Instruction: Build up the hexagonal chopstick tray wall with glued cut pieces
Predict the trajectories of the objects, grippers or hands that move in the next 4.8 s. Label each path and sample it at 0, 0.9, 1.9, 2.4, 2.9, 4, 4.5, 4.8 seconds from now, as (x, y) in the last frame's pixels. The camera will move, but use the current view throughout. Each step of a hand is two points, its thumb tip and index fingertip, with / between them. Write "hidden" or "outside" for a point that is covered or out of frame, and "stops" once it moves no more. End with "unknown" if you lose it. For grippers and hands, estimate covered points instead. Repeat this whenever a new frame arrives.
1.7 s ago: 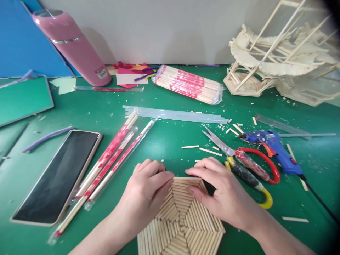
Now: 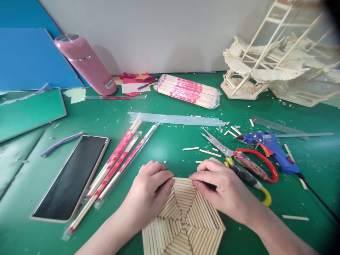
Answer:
hexagonal chopstick tray: (184, 223) (184, 223) (184, 222) (188, 219) stops
blue hot glue gun: (269, 144) (269, 144) (269, 144) (312, 124) (240, 178) (233, 176) (237, 177) (239, 177)
short cut chopstick piece: (185, 176) (190, 168) (205, 162) stops
short cut chopstick piece: (182, 179) hidden hidden (223, 219) (223, 229) (221, 226) stops
left hand: (171, 179)/(177, 181) (155, 169)/(156, 173) (203, 231)/(203, 234) (210, 223)/(208, 224) (213, 233)/(210, 219) (212, 227)/(209, 217) stops
right hand: (197, 180)/(189, 184) (209, 175)/(206, 179) (277, 159)/(279, 155) (318, 144)/(300, 142) (246, 205)/(235, 183) (237, 202)/(228, 175) (240, 206)/(232, 178) (244, 205)/(233, 178)

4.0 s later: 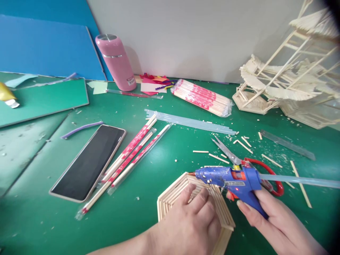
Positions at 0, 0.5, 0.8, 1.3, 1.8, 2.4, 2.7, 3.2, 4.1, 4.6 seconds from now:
blue hot glue gun: (240, 183) (245, 184) (246, 184) (240, 181) (246, 183) (252, 185) (255, 186) (259, 188) (267, 191) (271, 192)
right hand: (242, 208)/(235, 182) (246, 211)/(239, 185) (249, 212)/(240, 184) (240, 206)/(232, 180) (249, 210)/(239, 186) (254, 212)/(244, 188) (257, 210)/(246, 191) (261, 215)/(251, 192) (268, 218)/(259, 201) (270, 218)/(262, 204)

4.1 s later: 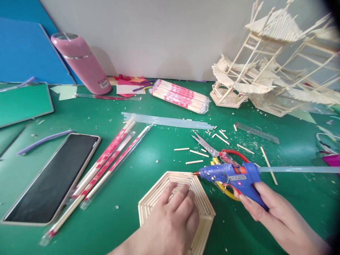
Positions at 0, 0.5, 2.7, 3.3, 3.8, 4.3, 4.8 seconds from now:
blue hot glue gun: (240, 178) (244, 178) (249, 143) (251, 146) stops
short cut chopstick piece: (207, 217) (207, 217) (207, 219) (187, 191) (175, 173) stops
left hand: (196, 219)/(196, 210) (195, 219)/(196, 210) (195, 219)/(196, 212) (179, 202)/(180, 213) (167, 181)/(167, 174) (167, 177)/(168, 178) (168, 177)/(171, 171)
right hand: (243, 202)/(236, 188) (244, 202)/(239, 190) (254, 152)/(254, 149) (192, 200)/(184, 202) (191, 173)/(186, 175) (188, 174)/(185, 177) (188, 174)/(183, 174)

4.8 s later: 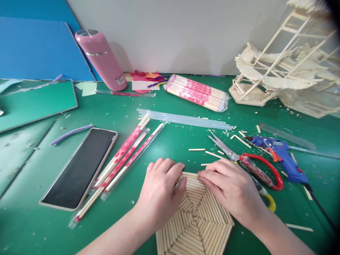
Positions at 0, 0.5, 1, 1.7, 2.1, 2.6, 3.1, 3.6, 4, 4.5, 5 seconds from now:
left hand: (182, 177)/(185, 171) (184, 175)/(188, 176) (184, 174)/(187, 176) (183, 175)/(186, 176) (183, 176)/(186, 176) (183, 176)/(185, 176) (183, 177)/(185, 177) (181, 176)/(186, 180) (181, 175)/(185, 175) (182, 175)/(186, 178) (183, 176)/(186, 179)
right hand: (205, 177)/(199, 176) (207, 176)/(202, 179) (210, 175)/(202, 174) (216, 177)/(209, 180) (216, 177)/(209, 180) (216, 176)/(207, 175) (215, 177)/(208, 180) (214, 176)/(208, 181) (215, 177)/(207, 180) (216, 178)/(206, 179) (222, 181)/(217, 179)

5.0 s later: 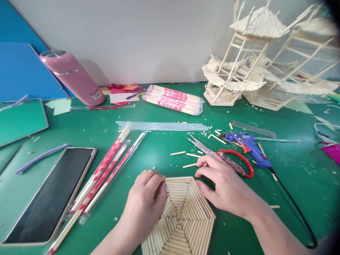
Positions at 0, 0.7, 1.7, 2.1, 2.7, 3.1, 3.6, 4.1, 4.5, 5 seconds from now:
hexagonal chopstick tray: (178, 220) (179, 223) (179, 222) (179, 222) (178, 220) (178, 221) (178, 223) (172, 230) (185, 241) (184, 241)
left hand: (164, 183)/(169, 185) (188, 179)/(188, 180) (187, 177)/(188, 185) (167, 184)/(168, 173) (162, 182)/(167, 183) (163, 181)/(166, 182) (166, 181)/(167, 184) (146, 203)/(146, 207) (151, 222)/(148, 230) (124, 161)/(124, 165)
right hand: (202, 180)/(197, 180) (212, 184)/(217, 198) (202, 186)/(200, 191) (201, 181)/(195, 178) (193, 176)/(189, 182) (193, 176)/(187, 177) (211, 205)/(205, 197) (208, 214)/(198, 194) (204, 196)/(197, 188) (218, 184)/(219, 193)

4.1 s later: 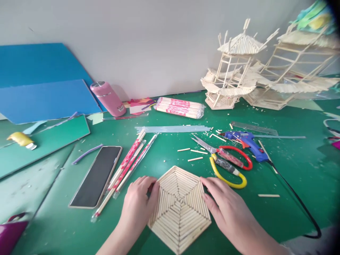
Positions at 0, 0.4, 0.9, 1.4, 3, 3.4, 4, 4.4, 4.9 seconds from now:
hexagonal chopstick tray: (179, 203) (189, 210) stops
clear and red chopstick wrapper: (137, 164) (137, 164) (135, 164) (181, 173) hidden hidden hidden hidden hidden
long wooden chopstick: hidden hidden hidden hidden hidden (230, 143) (147, 156) (143, 163) (144, 162)
long wooden chopstick: hidden hidden hidden hidden hidden (230, 147) (205, 142) (206, 148) (181, 170)
left hand: (159, 184)/(159, 188) (164, 197)/(162, 205) (143, 154)/(143, 158) (174, 174)/(179, 180) unknown
right hand: (208, 193)/(200, 180) (203, 178)/(198, 173) (214, 169)/(217, 177) (205, 174)/(199, 165) unknown

